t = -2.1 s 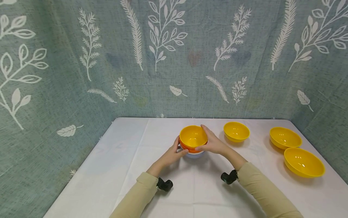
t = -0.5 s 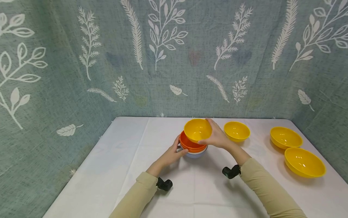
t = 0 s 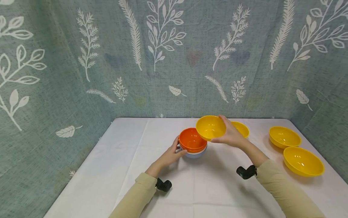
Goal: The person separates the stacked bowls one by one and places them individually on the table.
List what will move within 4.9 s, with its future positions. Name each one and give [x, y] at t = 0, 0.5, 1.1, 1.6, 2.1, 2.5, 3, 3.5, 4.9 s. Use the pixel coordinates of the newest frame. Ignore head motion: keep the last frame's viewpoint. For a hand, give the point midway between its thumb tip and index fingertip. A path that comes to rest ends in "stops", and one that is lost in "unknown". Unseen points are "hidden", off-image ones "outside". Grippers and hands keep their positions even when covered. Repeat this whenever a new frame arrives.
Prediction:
yellow bowl: [211, 128] [232, 134] [246, 148] [249, 156] stops
right hand: [208, 127] [228, 133] [243, 146] [246, 153] [246, 156] [246, 157] [246, 156] [250, 131] [193, 135]

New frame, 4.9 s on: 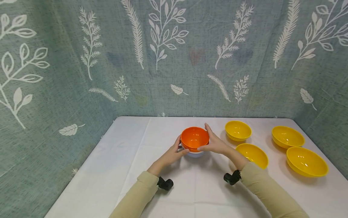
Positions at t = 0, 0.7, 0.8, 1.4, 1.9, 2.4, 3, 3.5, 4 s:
orange bowl: [195, 138] [195, 138] [195, 138] [195, 138] [195, 138] [195, 138] [194, 137] [193, 134] [178, 122]
left hand: [180, 140] [180, 138] [180, 138] [181, 136] [183, 137] [183, 137] [183, 141] [181, 139] [167, 127]
right hand: [195, 134] [194, 135] [194, 136] [194, 139] [194, 142] stops

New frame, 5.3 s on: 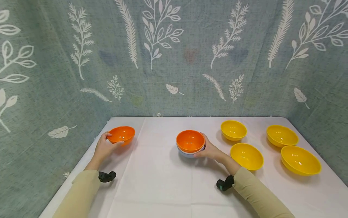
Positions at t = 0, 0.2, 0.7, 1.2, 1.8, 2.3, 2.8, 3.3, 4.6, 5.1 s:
left hand: [111, 138] [111, 140] [110, 144] [115, 126] [158, 133] [173, 137] [179, 141] stops

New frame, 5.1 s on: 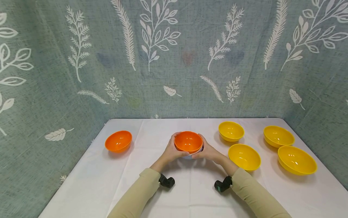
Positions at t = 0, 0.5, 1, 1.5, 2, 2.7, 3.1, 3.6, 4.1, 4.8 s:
orange bowl: [188, 142] [188, 141] [184, 137] [169, 131] [160, 136] [157, 137] stops
white bowl: [191, 154] [191, 154] [191, 154] [191, 154] [191, 154] [191, 154] [191, 154] [191, 154] [189, 146] [190, 145]
left hand: [178, 141] [178, 140] [174, 136] [160, 130] [151, 134] [146, 139] [149, 131] [166, 138] [175, 143] [177, 142]

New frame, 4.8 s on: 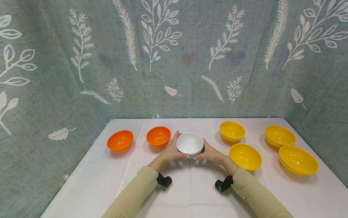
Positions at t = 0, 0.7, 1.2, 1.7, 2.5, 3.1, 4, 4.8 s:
white bowl: [190, 144] [190, 143] [189, 144] [189, 143] [186, 139] [166, 134] [113, 155] [103, 172]
left hand: [178, 142] [178, 142] [179, 143] [179, 142] [175, 138] [156, 134] [102, 155] [91, 171]

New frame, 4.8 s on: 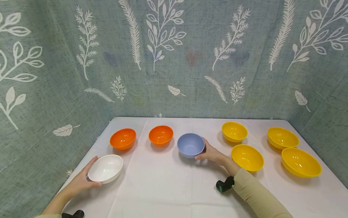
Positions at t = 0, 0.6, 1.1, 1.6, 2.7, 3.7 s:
blue bowl: [191, 145] [191, 145] [191, 145] [195, 145] [186, 147] [157, 163]
left hand: [94, 167] [96, 170] [92, 167] [99, 150] [104, 156] [101, 166]

